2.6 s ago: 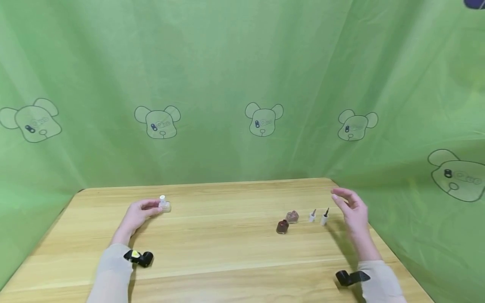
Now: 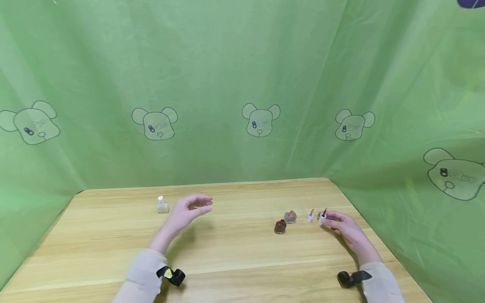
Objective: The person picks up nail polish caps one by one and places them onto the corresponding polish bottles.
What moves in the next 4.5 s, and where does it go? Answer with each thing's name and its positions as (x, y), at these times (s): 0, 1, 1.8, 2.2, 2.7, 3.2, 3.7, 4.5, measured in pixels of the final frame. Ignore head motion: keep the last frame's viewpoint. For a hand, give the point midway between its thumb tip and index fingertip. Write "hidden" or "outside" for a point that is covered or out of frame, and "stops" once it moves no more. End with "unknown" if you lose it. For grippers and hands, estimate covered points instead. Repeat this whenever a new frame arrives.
dark red nail polish bottle: (280, 227) (280, 227) (280, 227) (280, 227) (281, 227) (281, 226) (277, 225) (258, 223)
white cap with dark red brush: (322, 220) (324, 222) (324, 223) (321, 225) (311, 229) (302, 231) (296, 234) (283, 235)
left hand: (224, 203) (263, 220) (282, 212) (289, 216) (291, 220) (293, 223) (290, 224) (271, 221)
right hand: (331, 216) (334, 218) (334, 220) (331, 222) (321, 227) (312, 229) (306, 230) (292, 231)

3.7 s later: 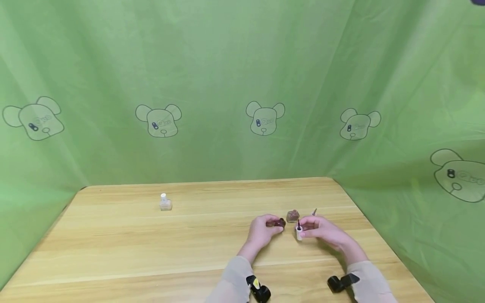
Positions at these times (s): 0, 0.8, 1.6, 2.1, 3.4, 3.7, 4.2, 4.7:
dark red nail polish bottle: (280, 224) (261, 222) (243, 220) (240, 216) (240, 215) (241, 216) stops
white cap with dark red brush: (299, 233) (285, 234) (274, 226) (266, 216) (266, 207) (267, 206) (266, 208) (264, 211)
left hand: (293, 223) (274, 220) (256, 218) (253, 213) (254, 213) (256, 214) stops
right hand: (309, 230) (295, 231) (282, 222) (273, 212) (273, 206) (273, 206) (273, 209) (271, 211)

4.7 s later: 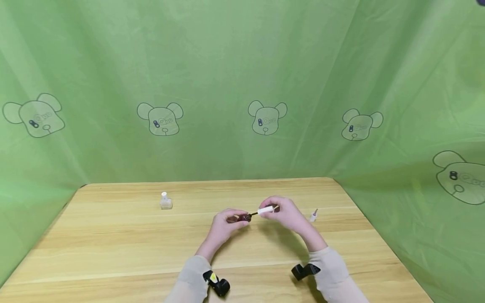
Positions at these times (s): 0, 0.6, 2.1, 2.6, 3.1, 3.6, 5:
white cap with dark red brush: (265, 210) (261, 213) (251, 209) (251, 210) (253, 212) (252, 210) (255, 213)
right hand: (272, 211) (268, 213) (262, 202) (262, 205) (265, 209) (263, 201) (266, 209)

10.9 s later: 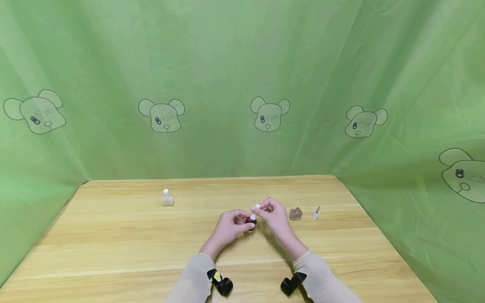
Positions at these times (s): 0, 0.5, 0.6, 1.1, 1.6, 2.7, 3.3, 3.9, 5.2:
dark red nail polish bottle: (252, 223) (251, 222) (252, 222) (251, 223) (249, 219) (227, 200) (223, 197) stops
white cap with dark red brush: (255, 211) (254, 210) (254, 209) (254, 211) (252, 208) (227, 192) (224, 189) stops
left hand: (264, 220) (264, 218) (265, 218) (265, 220) (262, 216) (239, 198) (236, 193) stops
right hand: (267, 208) (265, 202) (265, 202) (265, 205) (265, 203) (296, 182) (333, 172) (351, 178) (329, 206)

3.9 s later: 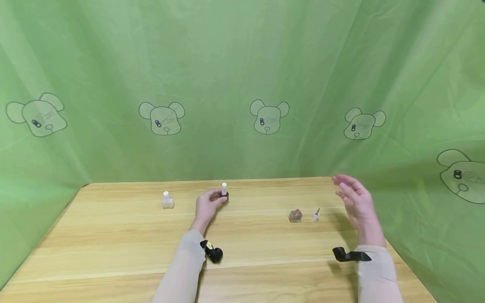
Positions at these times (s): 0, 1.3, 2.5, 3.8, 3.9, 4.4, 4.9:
left hand: (238, 194) (238, 195) (229, 192) (280, 204) (284, 206) (300, 212) (306, 214)
right hand: (350, 179) (329, 208) (326, 215) stops

